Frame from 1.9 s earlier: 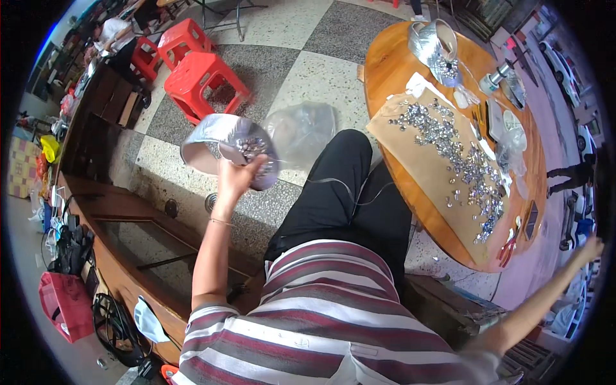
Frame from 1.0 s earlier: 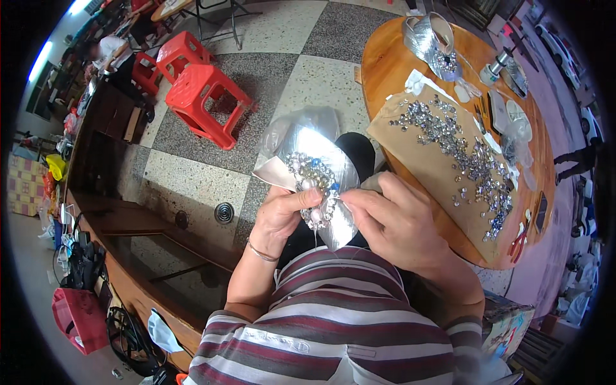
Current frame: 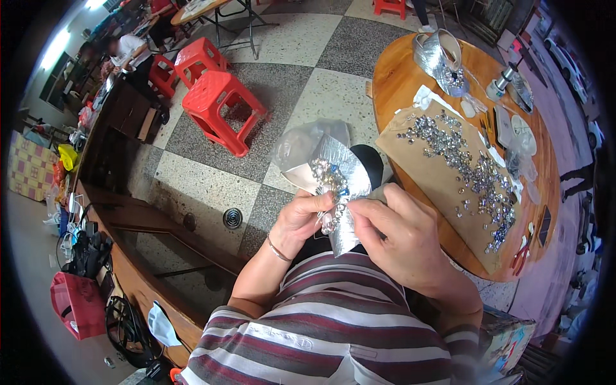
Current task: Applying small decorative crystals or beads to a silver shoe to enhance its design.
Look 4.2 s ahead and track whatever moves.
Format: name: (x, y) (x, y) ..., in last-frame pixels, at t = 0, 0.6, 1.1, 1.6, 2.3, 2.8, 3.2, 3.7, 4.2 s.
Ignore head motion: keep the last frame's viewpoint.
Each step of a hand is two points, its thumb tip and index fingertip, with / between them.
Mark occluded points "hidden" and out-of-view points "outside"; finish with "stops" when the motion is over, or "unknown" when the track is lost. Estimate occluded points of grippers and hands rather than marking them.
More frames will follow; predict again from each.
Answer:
silver beaded shoe upper: (337, 187) (327, 188) (329, 187) (324, 190) (327, 192) (329, 198) (325, 199) (320, 199) (317, 200)
needle with thread: (346, 204) (346, 206) (340, 214) (334, 213) (332, 206) (330, 200) (330, 204) (319, 216) (313, 220)
left hand: (329, 199)/(341, 171) (336, 206)/(334, 168) (330, 209)/(339, 171) (323, 208)/(335, 167) (321, 202)/(332, 173) (319, 199)/(336, 185) (315, 202)/(334, 180) (305, 211)/(328, 177) (303, 211)/(325, 179)
right hand: (363, 216)/(356, 206) (365, 221)/(357, 209) (358, 223)/(354, 214) (352, 221)/(345, 215) (344, 217)/(343, 209) (343, 205)/(341, 201) (338, 208)/(339, 206) (333, 219)/(329, 218) (329, 223)/(323, 221)

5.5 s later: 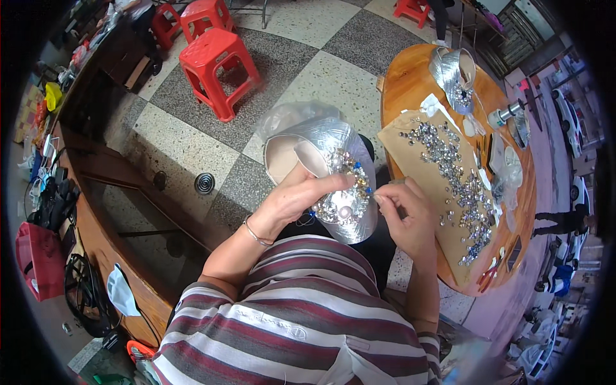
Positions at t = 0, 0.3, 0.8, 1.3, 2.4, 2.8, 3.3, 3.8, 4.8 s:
silver beaded shoe upper: (332, 173) (335, 175) (346, 182) (348, 187) (344, 189) (342, 187) (351, 190) (356, 194) (363, 197)
needle with thread: (372, 194) (374, 198) (373, 199) (375, 204) (373, 205) (376, 202) (383, 206) (387, 208) (392, 210)
left hand: (352, 179)/(355, 161) (360, 181)/(362, 162) (363, 189)/(366, 167) (362, 196)/(367, 169) (363, 198)/(369, 179) (361, 193)/(368, 185) (369, 194)/(375, 189) (377, 194)/(383, 189) (386, 195)/(391, 190)
right hand: (381, 199)/(381, 196) (384, 199)/(383, 195) (385, 202)/(385, 198) (385, 207)/(386, 203) (384, 207)/(382, 205) (382, 203)/(381, 202) (390, 209)/(391, 207) (392, 213)/(392, 209) (403, 214)/(401, 211)

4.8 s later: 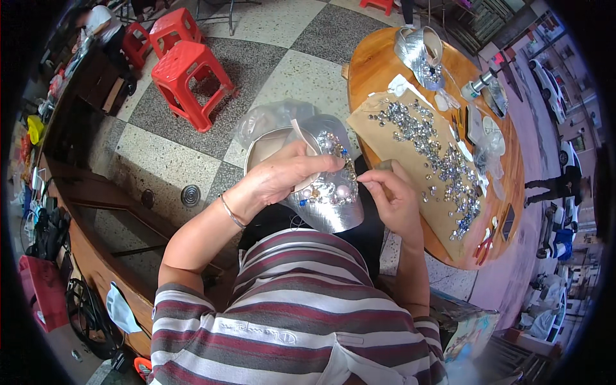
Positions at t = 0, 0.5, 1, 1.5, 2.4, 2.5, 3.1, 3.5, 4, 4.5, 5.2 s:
silver beaded shoe upper: (320, 167) (329, 174) (331, 173) (332, 175) (353, 175) (351, 176) (345, 177) (350, 179) (358, 177) (336, 154) (316, 152)
needle with thread: (355, 179) (355, 188) (355, 190) (356, 189) (370, 183) (371, 184) (368, 184) (372, 184) (378, 188) (372, 178) (364, 175)
left hand: (342, 162)/(348, 158) (350, 177)/(355, 160) (352, 176)/(354, 157) (353, 175)/(354, 160) (374, 171)/(371, 160) (372, 177)/(369, 160) (357, 173)/(359, 170) (359, 174)/(362, 175) (370, 180)/(371, 169) (368, 176)/(363, 155) (353, 186)/(352, 157)
right hand: (367, 182)/(365, 179) (361, 189)/(359, 186) (360, 193)/(358, 189) (362, 193)/(359, 189) (375, 188)/(373, 185) (378, 189)/(375, 186) (375, 190)/(371, 185) (382, 192)/(379, 186) (384, 193)/(386, 186) (380, 194)/(384, 180) (376, 191)/(375, 176)

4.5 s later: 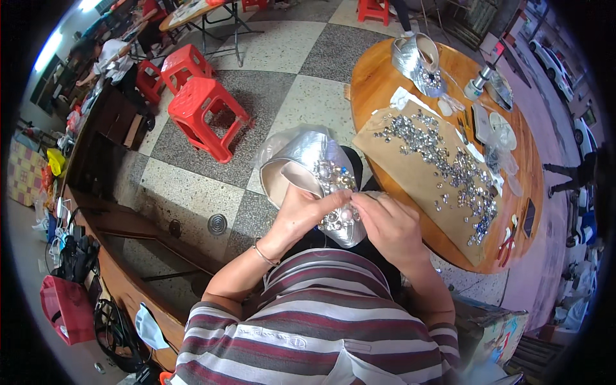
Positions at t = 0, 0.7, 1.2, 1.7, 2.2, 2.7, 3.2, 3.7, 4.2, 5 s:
silver beaded shoe upper: (318, 179) (299, 180) (279, 163) (175, 166) (169, 167) (155, 173) (188, 160) (263, 162) stops
needle with thread: (350, 196) (341, 194) (311, 225) (316, 187) (317, 178) (314, 192) (295, 225) (293, 164) (297, 164) (297, 159)
left hand: (347, 195)/(342, 177) (333, 205)/(331, 180) (307, 168)/(297, 151) (169, 154)/(172, 153) (163, 161)/(164, 159) (146, 163)/(145, 161) (191, 154)/(188, 147) (287, 166)/(281, 158) (292, 172)/(286, 160) (288, 168)/(284, 153)
right hand: (361, 210)/(361, 197) (354, 207)/(350, 194) (302, 259)/(293, 256) (512, 265)/(529, 265) (530, 330)/(530, 330) (524, 330)/(524, 330) (485, 237)/(490, 227) (304, 173)/(300, 166) (309, 174)/(308, 166) (308, 158)/(303, 157)

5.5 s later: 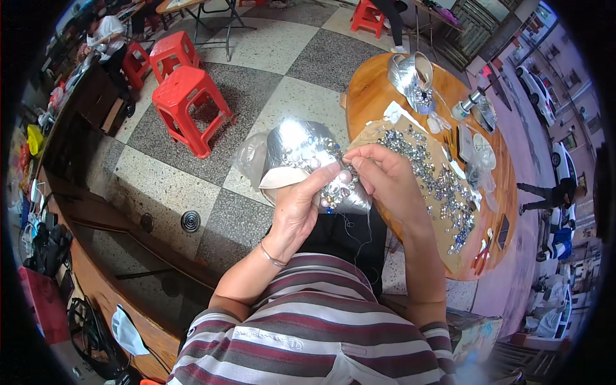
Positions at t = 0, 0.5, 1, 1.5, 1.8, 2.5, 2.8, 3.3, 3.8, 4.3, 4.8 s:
silver beaded shoe upper: (310, 163) (309, 164) (312, 167) (308, 166) (307, 165) (309, 164) (310, 165) (317, 157) (342, 167) (305, 150) (160, 143)
needle with thread: (343, 161) (348, 162) (353, 157) (349, 157) (347, 170) (352, 170) (353, 171) (348, 214) (349, 229) (352, 235) (312, 214)
left hand: (330, 167)/(325, 153) (345, 174)/(338, 158) (350, 177)/(341, 162) (343, 174)/(333, 157) (342, 175)/(333, 158) (344, 173)/(340, 163) (345, 172)/(340, 163) (342, 169)/(334, 152) (354, 180)/(345, 154) (304, 160)/(303, 140) (162, 138)/(167, 128)
right hand: (355, 161)/(346, 158) (361, 160)/(362, 160) (358, 159)/(361, 158) (356, 160)/(359, 155) (363, 179)/(362, 170) (363, 176)/(361, 167) (363, 177)/(361, 170) (385, 161)/(388, 147) (378, 167)/(356, 157) (487, 185)/(490, 188) (537, 293)/(539, 295)

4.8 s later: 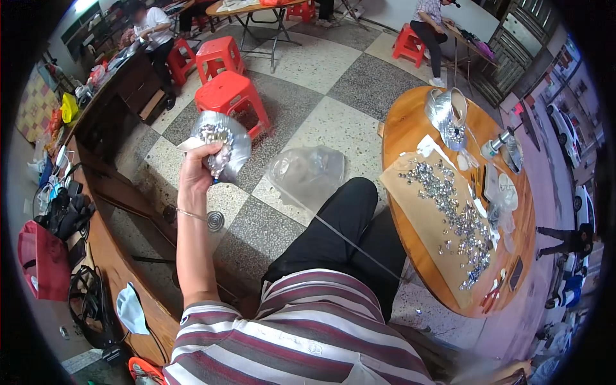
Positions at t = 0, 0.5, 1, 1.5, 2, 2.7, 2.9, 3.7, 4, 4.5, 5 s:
silver beaded shoe upper: (218, 144) (368, 189) (380, 193) (377, 195) (378, 196) (381, 199) (383, 201) (382, 204) (377, 199) (366, 194) (369, 189)
needle with thread: (337, 234) (397, 265) hidden hidden hidden hidden hidden hidden hidden (378, 241) (394, 201)
left hand: (223, 140)/(226, 132) (386, 204)/(381, 183) (396, 206)/(392, 188) (394, 210)/(393, 193) (386, 210)/(388, 193) (397, 213)/(394, 194) (394, 212)/(392, 194) (390, 213)/(389, 195) (393, 211)/(393, 197) (386, 202)/(383, 191) (391, 204)/(388, 193)
right hand: (537, 335)/(538, 336) (440, 227)/(441, 219) (395, 218)/(399, 205) unknown

